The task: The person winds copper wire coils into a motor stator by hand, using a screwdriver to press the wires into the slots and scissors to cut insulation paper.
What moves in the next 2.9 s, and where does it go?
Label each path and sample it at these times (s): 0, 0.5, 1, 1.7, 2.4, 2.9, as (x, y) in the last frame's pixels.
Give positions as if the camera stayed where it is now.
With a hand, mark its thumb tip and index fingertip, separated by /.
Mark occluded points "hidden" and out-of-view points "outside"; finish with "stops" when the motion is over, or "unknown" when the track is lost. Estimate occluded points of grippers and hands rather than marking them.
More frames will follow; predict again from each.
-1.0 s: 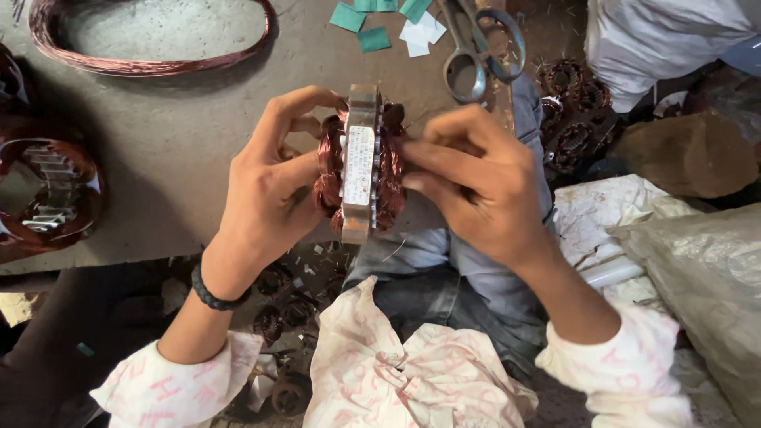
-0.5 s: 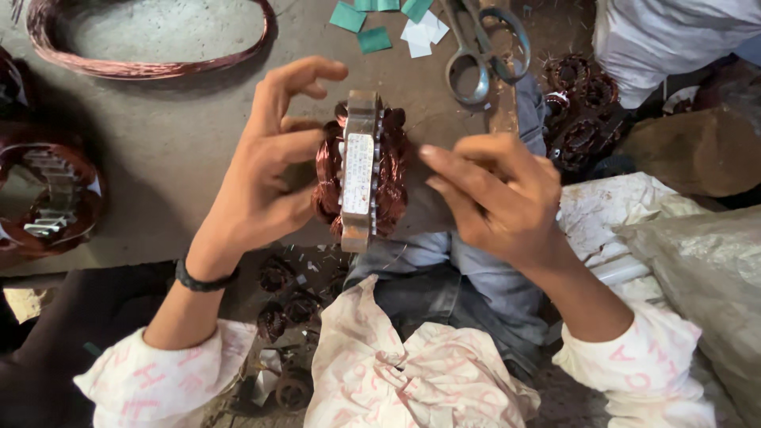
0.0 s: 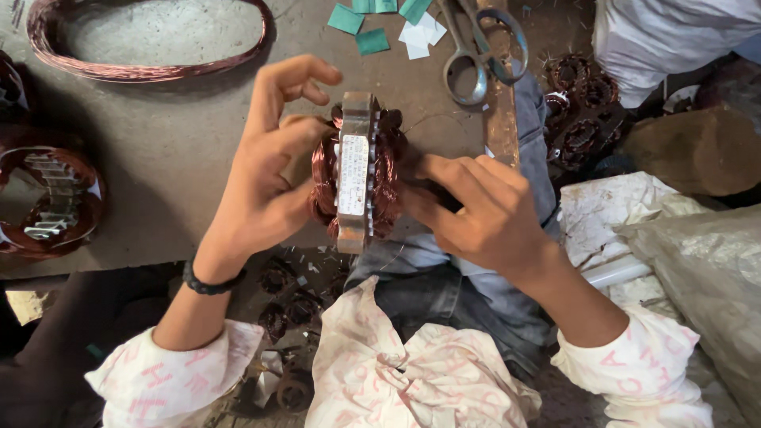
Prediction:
left hand: (339, 174)/(342, 158) (357, 197)/(374, 141) (338, 167)/(363, 141) (336, 177)/(340, 155) (342, 180)/(340, 163) (334, 201)/(325, 172)
right hand: (430, 200)/(409, 192) (425, 195)/(406, 181) (410, 182)/(413, 177) (409, 175)/(417, 173) (414, 184)/(419, 182) (404, 182)/(411, 179)

